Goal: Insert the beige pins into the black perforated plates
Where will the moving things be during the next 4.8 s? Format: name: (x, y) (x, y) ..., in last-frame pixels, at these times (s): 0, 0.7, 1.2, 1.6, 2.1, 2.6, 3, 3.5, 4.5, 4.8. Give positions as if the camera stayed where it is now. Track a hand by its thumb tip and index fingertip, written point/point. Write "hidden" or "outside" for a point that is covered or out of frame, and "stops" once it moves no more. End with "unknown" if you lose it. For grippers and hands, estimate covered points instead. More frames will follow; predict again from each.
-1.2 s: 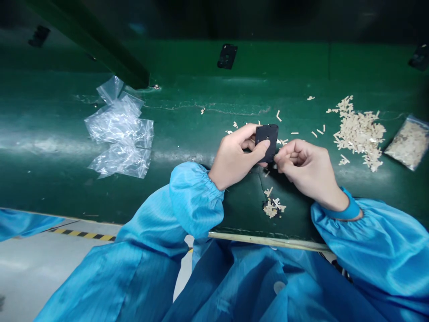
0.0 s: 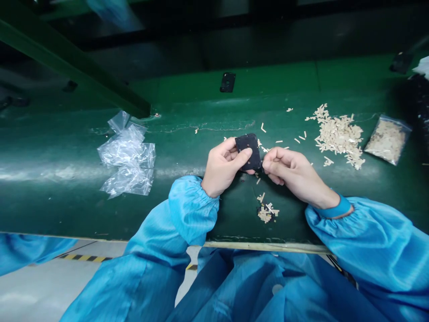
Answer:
black perforated plate: (249, 152) (252, 154) (247, 148) (249, 152) (251, 153) (251, 154) (252, 155) (250, 155) (256, 159) (261, 163)
small pin: (262, 165) (264, 157) (266, 152) (270, 156) (270, 156) (271, 156) (271, 156) (270, 157) hidden hidden
left hand: (255, 150)/(252, 144) (258, 152)/(257, 146) (252, 147)/(247, 141) (255, 152)/(238, 141) (255, 152)/(237, 143) (256, 153)/(238, 145) (256, 153)/(236, 146) (255, 151)/(235, 146) (262, 157)/(241, 153) (265, 161)/(244, 155)
right hand: (262, 162)/(266, 168) (264, 163)/(268, 171) (271, 156)/(271, 156) (271, 151)/(275, 162) (270, 153)/(276, 165) (273, 154)/(278, 162) (272, 155)/(278, 163) (269, 155)/(277, 165) (270, 156)/(280, 164) (269, 153)/(274, 165)

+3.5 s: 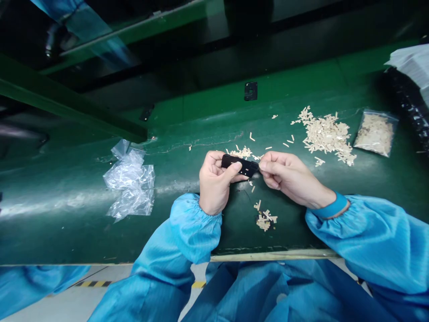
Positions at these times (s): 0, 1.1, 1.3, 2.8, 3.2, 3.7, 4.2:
black perforated plate: (240, 165) (242, 171) (247, 174) (232, 167) (233, 168) (237, 169) (237, 172)
left hand: (243, 162)/(225, 159) (250, 167)/(232, 165) (253, 170)/(235, 167) (243, 161)/(229, 162) (245, 161)/(231, 163) (245, 164)/(229, 165) (250, 169)/(229, 169)
right hand: (257, 164)/(267, 173) (258, 165)/(269, 171) (255, 163)/(264, 173) (255, 166)/(258, 166) (257, 165)/(262, 168) (260, 167)/(262, 169) (259, 168)/(267, 171)

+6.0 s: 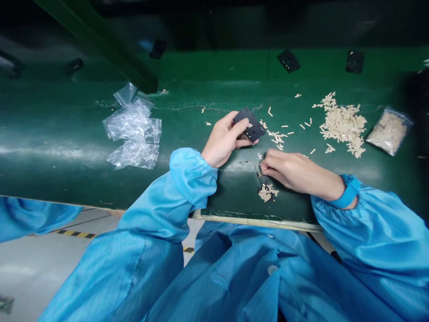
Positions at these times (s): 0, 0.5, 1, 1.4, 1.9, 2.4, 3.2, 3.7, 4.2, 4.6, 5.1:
black perforated plate: (249, 125) (258, 140) (253, 131) (252, 131) (253, 130) (251, 126) (251, 128) (244, 115) (246, 116) (261, 135) (254, 132)
small pin: hidden (270, 144) (266, 140) (265, 142) (263, 142) (266, 141) (267, 141) (267, 148) (267, 147) (268, 148) (264, 151)
left hand: (251, 119)/(249, 119) (256, 136)/(264, 139) (264, 134)/(260, 141) (263, 137)/(262, 141) (258, 140)/(261, 143) (263, 141)/(262, 144) (261, 142)/(262, 145) (265, 149)/(260, 131) (262, 141)/(261, 127) (259, 141)/(258, 120) (256, 139)/(255, 124)
right hand: (264, 170)/(267, 174) (274, 144)/(275, 147) (270, 139)/(271, 139) (265, 142)/(268, 145) (267, 146)/(268, 147) (267, 148)/(269, 147) (274, 139)/(274, 142) (269, 140)/(269, 150) (270, 146)/(274, 153) (266, 152)/(272, 151) (266, 154)/(271, 154)

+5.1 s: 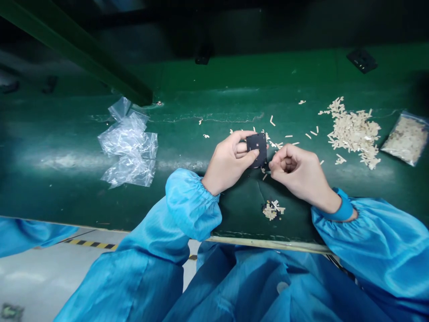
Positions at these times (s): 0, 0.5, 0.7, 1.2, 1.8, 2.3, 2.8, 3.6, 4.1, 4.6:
black perforated plate: (257, 150) (258, 150) (259, 150) (261, 150) (259, 152) (256, 147) (257, 151) (249, 146) (253, 152) (253, 153)
small pin: (267, 165) (268, 164) (268, 164) (269, 164) (270, 164) (272, 159) (275, 154) (278, 145) (281, 152) (281, 153)
left hand: (259, 153)/(257, 137) (259, 154)/(259, 137) (259, 154)/(260, 137) (261, 154)/(262, 137) (264, 154)/(262, 137) (263, 149)/(258, 132) (264, 152)/(260, 134) (259, 142)/(245, 138) (267, 150)/(245, 147) (267, 149)/(243, 148)
right hand: (270, 168)/(275, 169) (270, 168)/(275, 169) (269, 167)/(274, 169) (270, 169)/(274, 168) (267, 167)/(277, 168) (272, 157)/(277, 163) (272, 161)/(277, 168) (289, 138)/(284, 148) (283, 147)/(287, 158) (281, 150)/(290, 162)

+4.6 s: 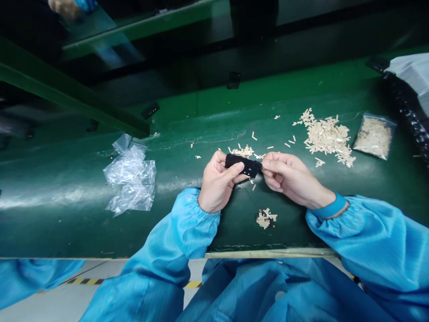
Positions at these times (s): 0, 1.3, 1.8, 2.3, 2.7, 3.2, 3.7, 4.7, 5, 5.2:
black perforated plate: (243, 165) (252, 172) (244, 166) (243, 166) (242, 164) (314, 67) stops
black perforated plate: (150, 110) (150, 110) (150, 110) (150, 110) (150, 110) (183, 97) (194, 114) (234, 178) (227, 177) (224, 176)
left hand: (247, 164)/(229, 164) (254, 169)/(235, 169) (247, 161)/(235, 163) (247, 162)/(235, 165) (247, 159)/(238, 158) (198, 111)/(198, 105) unknown
right hand: (260, 162)/(270, 172) (258, 164)/(270, 172) (260, 165)/(261, 164) (254, 166)/(259, 167) (257, 162)/(261, 162) (264, 151)/(259, 152) (260, 163)/(259, 164) (266, 201)/(270, 198) (258, 193)/(258, 192) (256, 195)/(261, 197)

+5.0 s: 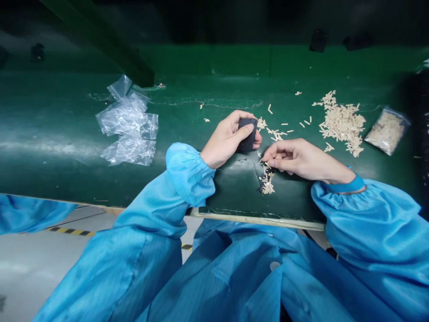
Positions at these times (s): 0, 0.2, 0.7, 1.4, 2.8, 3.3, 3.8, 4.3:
black perforated plate: (247, 134) (244, 132) (257, 141) (254, 119) (243, 110) (244, 100) (242, 99) (258, 111)
small pin: hidden hidden hidden (270, 134) (269, 148) (269, 134) (265, 133) (269, 130)
left hand: (260, 126)/(256, 120) (258, 125)/(257, 120) (262, 158)/(266, 140) (265, 139)/(262, 129) (259, 129)/(254, 120) (262, 128)/(256, 121) (260, 124)/(252, 119) (265, 132)/(261, 121)
right hand: (266, 164)/(265, 165) (264, 166)/(266, 169) (270, 153)/(271, 156) (272, 139)/(274, 134) (275, 145)/(272, 147) (274, 132)/(273, 137) (267, 134)/(270, 134) (268, 129)/(270, 135)

